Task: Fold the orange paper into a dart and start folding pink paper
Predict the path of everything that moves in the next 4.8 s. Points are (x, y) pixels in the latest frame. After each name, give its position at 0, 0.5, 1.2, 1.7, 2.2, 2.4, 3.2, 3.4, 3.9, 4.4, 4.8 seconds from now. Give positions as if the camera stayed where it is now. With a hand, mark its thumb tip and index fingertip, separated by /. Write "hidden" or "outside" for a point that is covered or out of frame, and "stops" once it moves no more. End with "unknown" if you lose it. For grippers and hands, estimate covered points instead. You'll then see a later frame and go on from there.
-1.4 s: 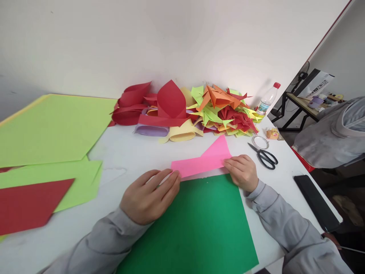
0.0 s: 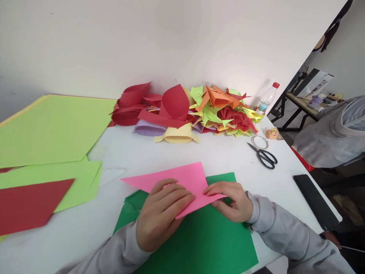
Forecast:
pink folded paper: (182, 181) (170, 180) (175, 179) (197, 157) (212, 154) (210, 154) (212, 150) (211, 150) (215, 147) (186, 183) (160, 171)
left hand: (188, 201)/(196, 197) (196, 205)/(206, 205) (187, 202)/(201, 198) (160, 166)/(164, 169) (151, 164)/(147, 170) (152, 164)/(139, 173) (149, 165)/(148, 169) (150, 166)/(145, 170) (165, 177)/(165, 182) (196, 188)/(207, 199) (184, 179)/(182, 166)
right hand: (213, 201)/(206, 198) (209, 207)/(204, 207) (215, 200)/(207, 205) (235, 163)/(237, 164) (246, 151)/(245, 153) (246, 150)/(245, 152) (249, 147)/(249, 148) (248, 147)/(249, 148) (247, 150)/(248, 152) (231, 194)/(227, 195) (241, 165)/(236, 160)

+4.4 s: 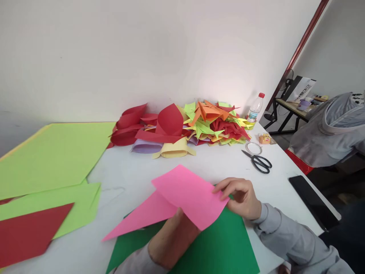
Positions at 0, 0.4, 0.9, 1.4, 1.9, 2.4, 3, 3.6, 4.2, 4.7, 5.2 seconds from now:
pink folded paper: (180, 195) (156, 186) (160, 188) (172, 188) (172, 188) (172, 188) (172, 188) (183, 190) (215, 189) (211, 184) (174, 179)
black-handled scissors: (258, 161) (258, 161) (250, 163) (240, 179) (231, 194) (231, 195) (248, 178) (246, 171) (244, 179) (247, 181) (243, 197)
left hand: (191, 199)/(203, 209) (180, 191)/(178, 180) (173, 188)/(172, 180) (207, 219)/(211, 229) (218, 182)/(214, 183) (213, 183)/(200, 193) (243, 265)/(240, 267) (204, 204)/(210, 206) (213, 217)/(217, 212) (209, 188)/(203, 176) (180, 181)/(181, 172)
right hand: (224, 202)/(220, 203) (234, 172)/(229, 168) (260, 171)/(254, 161) (241, 177)/(232, 184) (241, 176)/(221, 220) (239, 173)/(226, 222) (256, 160)/(243, 192) (242, 174)/(234, 178) (232, 188)/(228, 185) (233, 190)/(230, 185) (247, 176)/(228, 221)

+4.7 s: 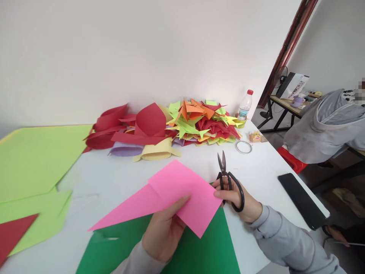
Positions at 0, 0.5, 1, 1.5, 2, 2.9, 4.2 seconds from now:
pink folded paper: (171, 191) (141, 185) (147, 187) (146, 185) (149, 184) (147, 185) (145, 183)
black-handled scissors: (228, 183) (222, 201) (221, 200) (221, 200) (219, 200) stops
left hand: (189, 192)/(185, 178) (159, 185)/(161, 176) (166, 187)/(166, 178) (173, 191)/(169, 178) (177, 191)/(170, 179) (182, 195)/(178, 190) (181, 193)/(177, 186)
right hand: (214, 193)/(213, 187) (230, 178)/(205, 227) (227, 178)/(205, 226) (227, 177)/(205, 225) (220, 184)/(203, 224) (222, 179)/(202, 225) (226, 178)/(204, 223)

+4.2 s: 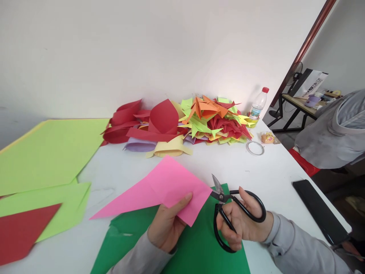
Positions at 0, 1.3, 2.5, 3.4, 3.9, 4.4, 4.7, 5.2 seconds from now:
pink folded paper: (164, 187) (166, 190) (173, 187) (176, 191) (174, 190) (176, 190) (177, 192) (177, 193)
left hand: (193, 194)/(190, 187) (198, 195)/(192, 190) (181, 188)/(180, 186) (193, 192)/(190, 187) (191, 191)/(187, 184) (192, 192)/(190, 188) stops
right hand: (240, 182)/(219, 229) (238, 182)/(218, 231) (237, 182)/(216, 230) (238, 182)/(216, 233) (240, 181)/(217, 230) (239, 182)/(219, 235) (237, 183)/(217, 221) (240, 182)/(213, 211)

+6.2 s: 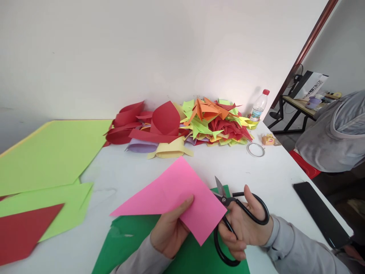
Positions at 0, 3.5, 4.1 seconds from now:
pink folded paper: (179, 193) (177, 187) (175, 177)
black-handled scissors: (234, 209) (232, 208) (229, 231)
left hand: (194, 196)/(193, 187) (192, 192)/(190, 191) (187, 193)/(186, 192)
right hand: (242, 182)/(209, 208) (230, 203)/(215, 214) (231, 251)/(202, 237)

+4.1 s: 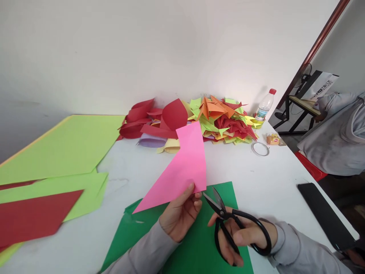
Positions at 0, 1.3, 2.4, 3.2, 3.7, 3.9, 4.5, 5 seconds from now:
pink folded paper: (182, 170) (178, 177) (181, 183) (181, 181) (187, 186) (190, 188) (187, 186) (187, 185)
black-handled scissors: (233, 223) (232, 221) (236, 212) (243, 204) (248, 203) (247, 199) (243, 200) (243, 199)
left hand: (193, 187)/(192, 185) (195, 185)/(202, 186) (204, 193)/(206, 194) (205, 199)/(209, 200) unknown
right hand: (235, 240)/(207, 227) (233, 239)/(207, 224) (239, 205)/(211, 202) (247, 192)/(237, 225) (254, 200)/(235, 201) (250, 191)/(240, 220) (249, 178)/(217, 200) (255, 175)/(217, 188)

